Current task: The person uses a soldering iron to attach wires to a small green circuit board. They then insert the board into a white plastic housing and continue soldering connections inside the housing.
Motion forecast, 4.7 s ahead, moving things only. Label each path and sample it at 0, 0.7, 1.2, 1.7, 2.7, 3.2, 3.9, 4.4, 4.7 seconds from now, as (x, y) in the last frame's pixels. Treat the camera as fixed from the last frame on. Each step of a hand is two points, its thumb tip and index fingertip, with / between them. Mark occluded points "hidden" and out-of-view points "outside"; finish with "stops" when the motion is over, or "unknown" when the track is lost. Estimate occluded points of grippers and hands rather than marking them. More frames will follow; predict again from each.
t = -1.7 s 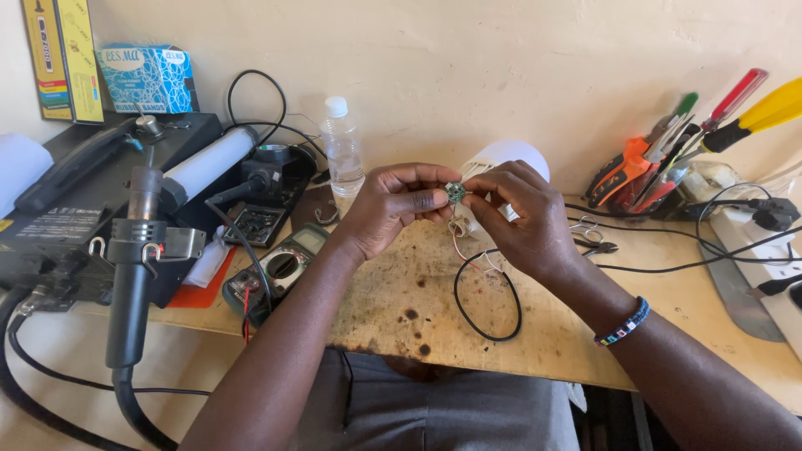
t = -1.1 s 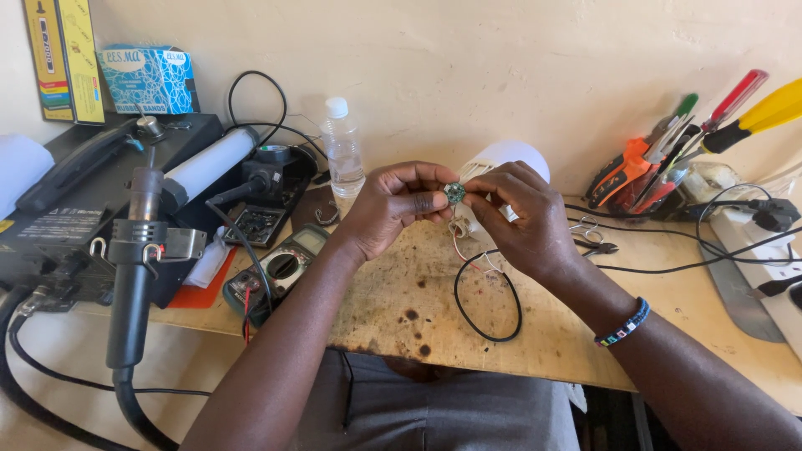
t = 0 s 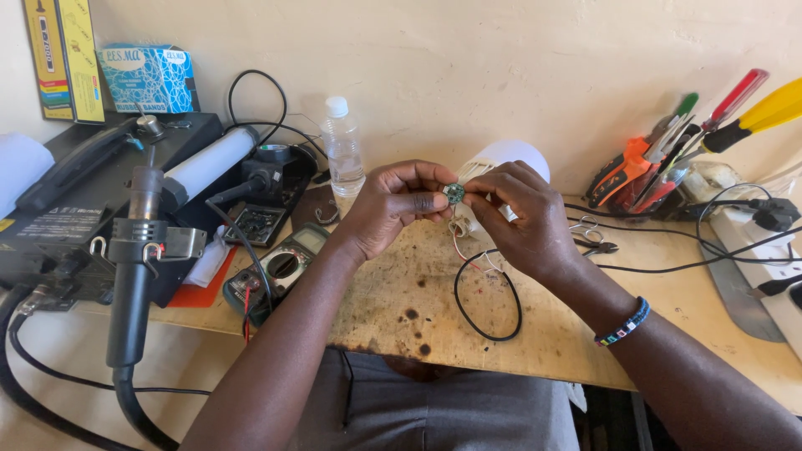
small green circuit board: (455, 193) (454, 193) (454, 194) (453, 194) (458, 197) (444, 183) (433, 177) stops
left hand: (446, 201)/(451, 175) (446, 201)/(450, 176) (446, 202)/(449, 176) (446, 202)/(450, 176) (453, 209)/(455, 185) (441, 187)/(439, 171) (429, 180)/(431, 165) (420, 177)/(431, 154) (422, 180)/(431, 158)
right hand: (467, 192)/(463, 187) (468, 194)/(463, 187) (468, 193)/(463, 187) (467, 194)/(463, 188) (469, 190)/(466, 192) (466, 193)/(465, 191) (447, 217)/(447, 209) (452, 216)/(442, 208) (446, 220)/(442, 203)

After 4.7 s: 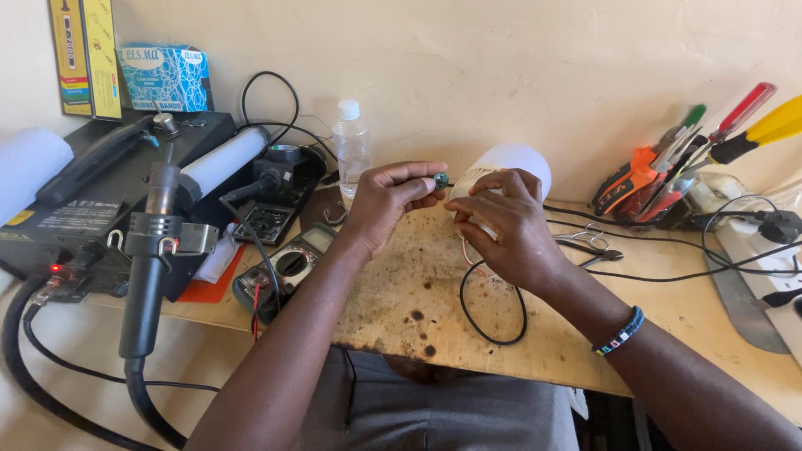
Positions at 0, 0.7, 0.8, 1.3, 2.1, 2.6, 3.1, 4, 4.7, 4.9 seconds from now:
small green circuit board: (441, 180) (445, 188) (446, 189) (447, 191) (448, 191) (449, 192) (451, 203) (451, 214) (456, 209) (455, 203)
left hand: (431, 184)/(440, 163) (436, 191)/(445, 172) (435, 190)/(446, 173) (437, 192)/(447, 175) (441, 196)/(448, 175) (441, 197)/(448, 178) (443, 203)/(456, 190) (445, 214)/(459, 202) (450, 208)/(458, 193) (446, 201)/(450, 186)
right hand: (454, 224)/(450, 206) (462, 223)/(468, 211) (464, 221)/(471, 216) (462, 228)/(464, 220) (468, 231)/(465, 221) (467, 228)/(468, 217) (471, 224)/(479, 216) (473, 229)/(480, 194) (468, 226)/(474, 229) (467, 225)/(472, 229)

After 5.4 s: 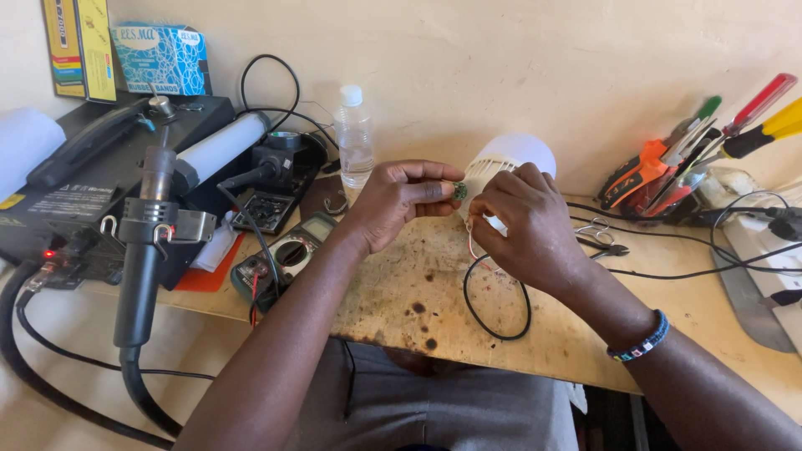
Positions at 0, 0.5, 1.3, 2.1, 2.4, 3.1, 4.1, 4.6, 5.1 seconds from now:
small green circuit board: (460, 190) (461, 192) (462, 194) (465, 191) (465, 192) (468, 204) stops
left hand: (451, 189)/(458, 171) (454, 191)/(459, 172) (455, 191)/(460, 173) (459, 196)/(460, 175) (462, 201)/(463, 175) (465, 211)/(467, 188) (469, 226)/(474, 194) (474, 219)/(480, 196) (471, 214)/(482, 197)
right hand: (476, 212)/(478, 218) (476, 210)/(477, 215) (473, 211)/(477, 216) (472, 208)/(482, 218) (477, 208)/(483, 216) (478, 209)/(484, 215) (478, 208)/(486, 213) (480, 207)/(493, 208) (483, 202)/(492, 194)

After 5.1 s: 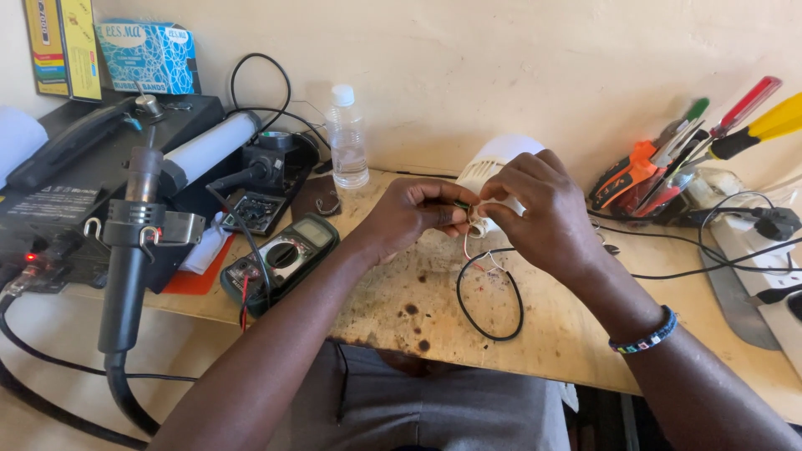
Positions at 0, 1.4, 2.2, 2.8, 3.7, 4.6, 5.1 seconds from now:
black corded soldering iron: (236, 179) (236, 179) (229, 188) (274, 142) (316, 143) (268, 189) (267, 192)
left hand: (466, 216)/(476, 198) (465, 218)/(474, 197) (468, 220)/(474, 203) (453, 226)/(459, 207) (464, 225)/(469, 205) (480, 217)/(485, 200) (480, 219)/(484, 201)
right hand: (477, 204)/(487, 195) (475, 170)/(470, 161) (230, 193)/(216, 178) (273, 117)/(273, 121) (324, 140)/(326, 132) (297, 228)/(284, 183) (270, 237)/(289, 218)

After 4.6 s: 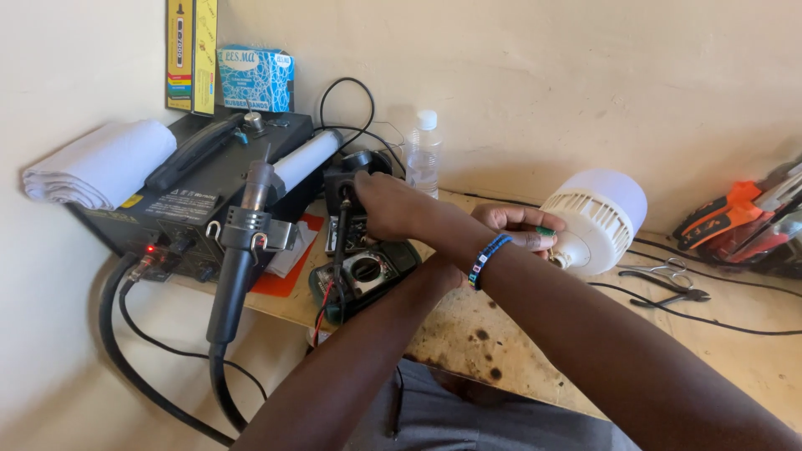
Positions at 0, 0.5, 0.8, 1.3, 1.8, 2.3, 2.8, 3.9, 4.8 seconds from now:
black corded soldering iron: (347, 198) (347, 201) (329, 199) (334, 199) (448, 172) (445, 187) (483, 176) (407, 154) (435, 162)
left hand: (555, 241)/(560, 223) (555, 243)/(559, 225) (553, 245)/(558, 225) (552, 243)/(557, 224) (547, 245)/(550, 216) (546, 242)/(546, 215) (554, 248)/(557, 236) (548, 244)/(545, 229) (551, 240)/(549, 225)
right hand: (368, 236)/(359, 192) (343, 242)/(361, 226) (342, 228)/(356, 226) (321, 216)/(314, 207) (449, 145)/(451, 158) (438, 172)/(434, 176) (483, 142)/(489, 159) (390, 159)/(406, 160) (424, 145)/(432, 149)

